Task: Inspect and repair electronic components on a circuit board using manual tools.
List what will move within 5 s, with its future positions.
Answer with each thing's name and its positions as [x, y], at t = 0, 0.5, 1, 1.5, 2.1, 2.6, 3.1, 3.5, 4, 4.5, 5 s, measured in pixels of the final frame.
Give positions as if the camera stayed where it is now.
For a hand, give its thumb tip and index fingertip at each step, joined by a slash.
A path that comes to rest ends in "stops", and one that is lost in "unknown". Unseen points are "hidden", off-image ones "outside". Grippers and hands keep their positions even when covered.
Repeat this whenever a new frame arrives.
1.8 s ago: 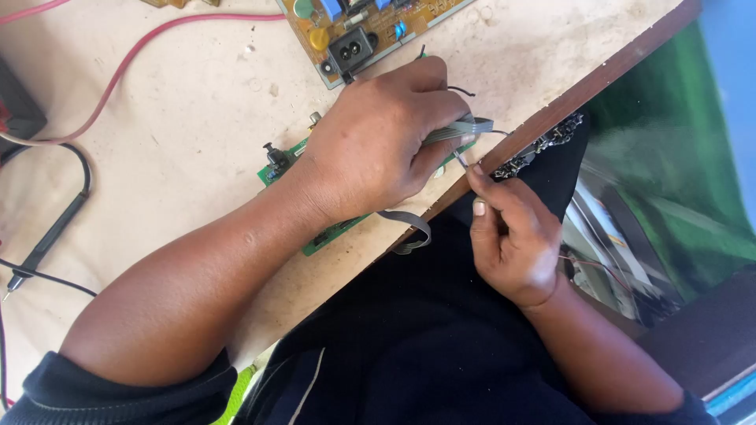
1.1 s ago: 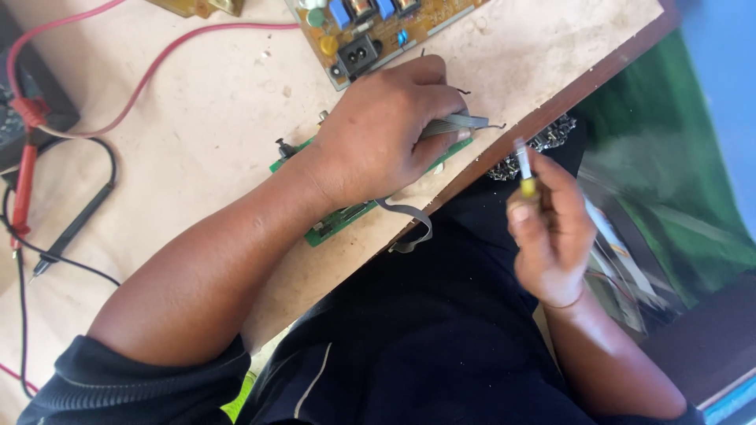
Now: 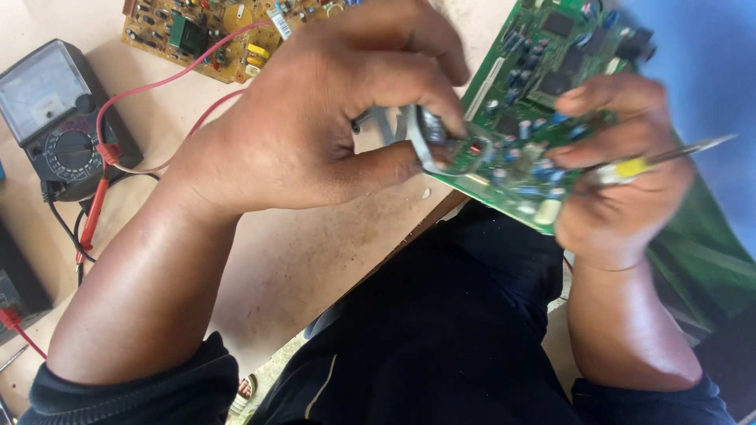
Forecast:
green circuit board with ribbon cables: [543, 106] [461, 137] [450, 140] [463, 140] stops
yellow-handled screwdriver: [638, 166] [482, 197] [466, 206] [424, 185] [420, 185] [420, 185] [414, 181] [417, 184] stops
left hand: [412, 161]/[450, 134] [348, 150]/[374, 132] [373, 183]/[374, 153] [374, 156]/[373, 153] [375, 153]/[380, 153] [376, 155]/[381, 155] [381, 150]/[381, 154] [381, 151]/[376, 160] [376, 154]/[376, 160] [380, 159]/[379, 160] [375, 156]/[381, 156]
right hand: [550, 155]/[566, 160] [454, 201]/[455, 176] [479, 224]/[459, 192] [453, 209]/[430, 186] [453, 215]/[425, 185] [452, 218]/[424, 189] [454, 217]/[419, 183] [453, 219]/[422, 184] [462, 224]/[426, 187] [455, 225]/[422, 186] [462, 228]/[429, 187]

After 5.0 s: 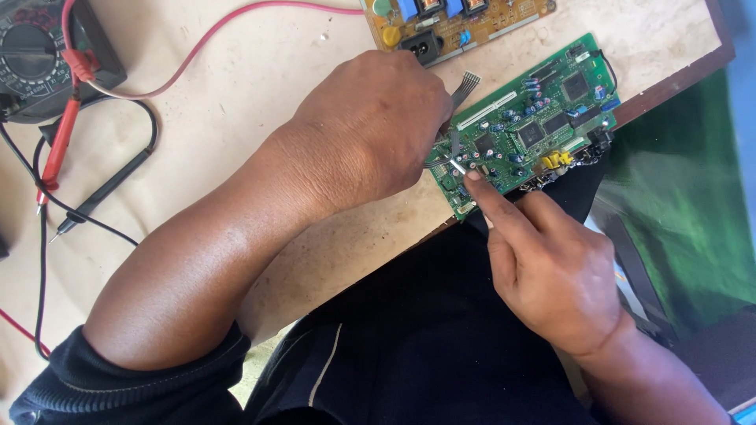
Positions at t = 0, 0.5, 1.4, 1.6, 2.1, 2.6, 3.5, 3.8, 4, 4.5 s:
green circuit board with ribbon cables: [524, 126] [527, 127] [517, 128] [523, 126] [625, 80] outside [685, 6] [624, 67] [634, 106] [642, 121]
yellow-handled screwdriver: [462, 170] [455, 170] [585, 118] [571, 120] [664, 259] [643, 102] outside [753, 148] outside [749, 166]
left hand: [412, 129]/[418, 129] [408, 131]/[420, 131] [424, 132]/[418, 136] [433, 150]/[420, 151] [505, 116]/[495, 141] [601, 57]/[591, 119] [605, 54]/outside [593, 124]/outside [584, 166]/outside [591, 171]/outside
right hand: [504, 226]/[474, 175] [490, 223]/[463, 172] [560, 107]/[573, 80] [551, 104]/[564, 94] [551, 263]/[672, 158] [575, 82]/[621, 38] outside [641, 151]/[689, 104] [633, 147]/[720, 84] [638, 122]/[706, 100]

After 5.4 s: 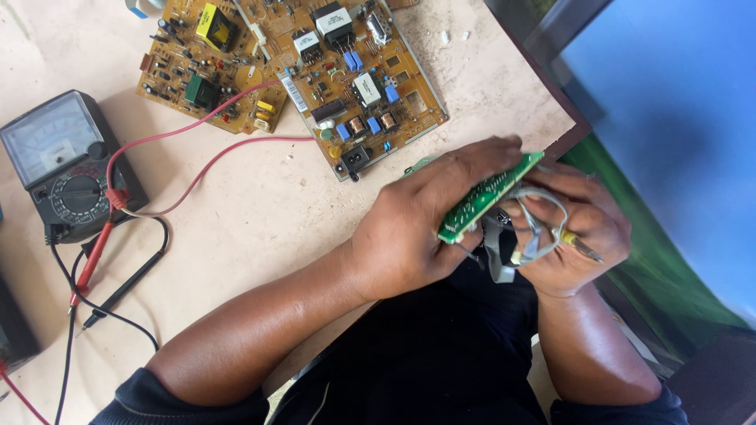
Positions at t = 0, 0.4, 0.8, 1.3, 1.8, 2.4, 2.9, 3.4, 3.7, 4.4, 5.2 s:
green circuit board with ribbon cables: [490, 197] [477, 173] [465, 157] [465, 155] [481, 171] [461, 140] [460, 134] [414, 143] [408, 143] [389, 150] [378, 148]
yellow-handled screwdriver: [572, 240] [632, 203] [592, 211] [582, 238] [576, 242] [583, 174] [516, 160] [465, 162] [427, 158] [391, 150] [379, 148]
left hand: [476, 231]/[511, 152] [508, 238]/[531, 229] [493, 230]/[497, 243] [481, 225]/[484, 232] [466, 202]/[465, 175] [493, 215]/[443, 166] [412, 132]/[396, 113] [377, 161]/[367, 153] [378, 165]/[376, 159] [376, 162]/[369, 175] [378, 172]/[376, 177]
right hand: [502, 208]/[530, 208] [574, 238]/[562, 188] [515, 240]/[539, 206] [506, 227]/[523, 225] [499, 224]/[517, 218] [496, 152]/[521, 139] [470, 160]/[483, 114] [470, 169]/[455, 142] [440, 168]/[418, 149] [438, 171]/[402, 149] [434, 166]/[409, 150]

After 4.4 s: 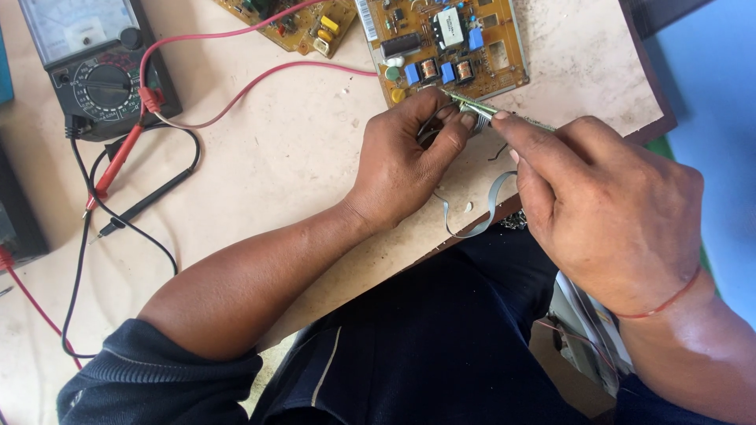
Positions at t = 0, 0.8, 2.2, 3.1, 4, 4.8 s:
green circuit board with ribbon cables: [487, 114] [471, 109] [479, 106] [488, 114] [488, 170] [402, 226]
yellow-handled screwdriver: [490, 116] [478, 109] [564, 118] [538, 120] [538, 192] [513, 220]
left hand: [467, 125]/[454, 137] [463, 136]/[456, 141] [465, 142]/[451, 149] [462, 136]/[453, 143] [487, 96]/[504, 79] [459, 158]/[469, 169]
right hand: [536, 152]/[506, 118] [542, 146]/[511, 120] [561, 112]/[530, 112] [562, 132]/[522, 97] [490, 213]/[518, 196] [508, 226]/[507, 202]

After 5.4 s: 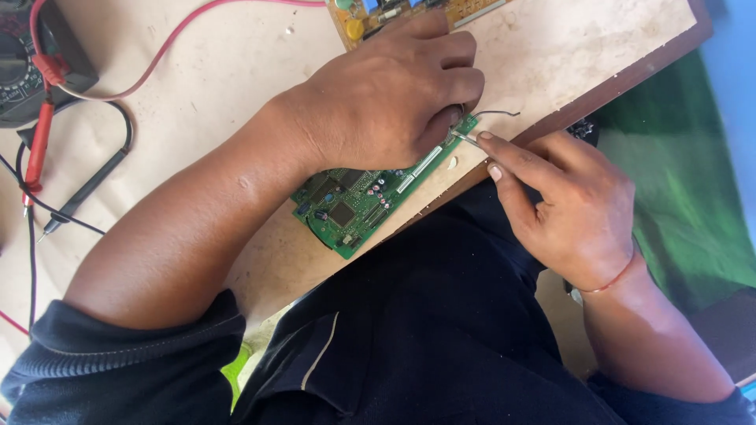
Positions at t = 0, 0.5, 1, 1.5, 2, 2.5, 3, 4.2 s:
green circuit board with ribbon cables: [376, 184] [378, 187] [386, 186] [388, 185] [399, 180] [408, 179] stops
yellow-handled screwdriver: [484, 150] [478, 146] [470, 145] [468, 146] [501, 177] [483, 155] [492, 171] [493, 172]
left hand: [451, 111]/[453, 106] [447, 114]/[454, 108] [456, 117]/[462, 106] [457, 114]/[463, 110] [463, 116]/[468, 110] [463, 114]/[471, 108] stops
right hand: [502, 164]/[482, 135] [506, 178]/[483, 144] [491, 177]/[478, 146] [496, 184]/[477, 148] [502, 192]/[499, 159] [503, 185]/[493, 155] [499, 196]/[491, 159] [485, 191]/[490, 150]

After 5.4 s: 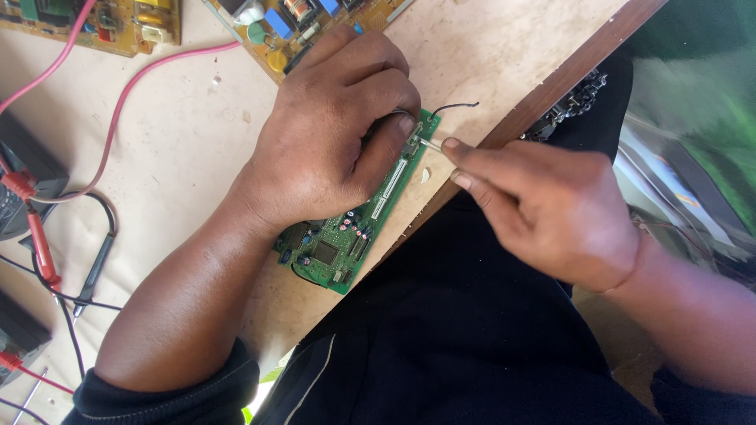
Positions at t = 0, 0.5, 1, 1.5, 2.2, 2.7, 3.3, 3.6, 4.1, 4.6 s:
green circuit board with ribbon cables: [358, 208] [358, 205] [357, 208] [353, 208] [347, 217] [352, 231] [375, 248] [380, 246] [382, 246] [385, 243]
yellow-handled screwdriver: [441, 150] [472, 160] [462, 159] [444, 147] [452, 157] [467, 181] [502, 209] [490, 202] [500, 203] [503, 196]
left hand: [405, 122]/[407, 119] [408, 113]/[407, 113] [400, 113]/[405, 113] [400, 117]/[402, 113] [400, 120]/[402, 113] [406, 138]/[409, 129] [452, 165]/[467, 159] [456, 157]/[462, 158] [455, 159]/[464, 156] [454, 155]/[468, 147]
right hand: [467, 174]/[451, 151] [482, 186]/[477, 149] [474, 180]/[466, 152] [481, 176]/[461, 152] [467, 175]/[459, 153] [475, 204]/[469, 172] [502, 233]/[508, 193] [493, 216]/[471, 204] [502, 225]/[494, 198] [506, 214]/[503, 183]

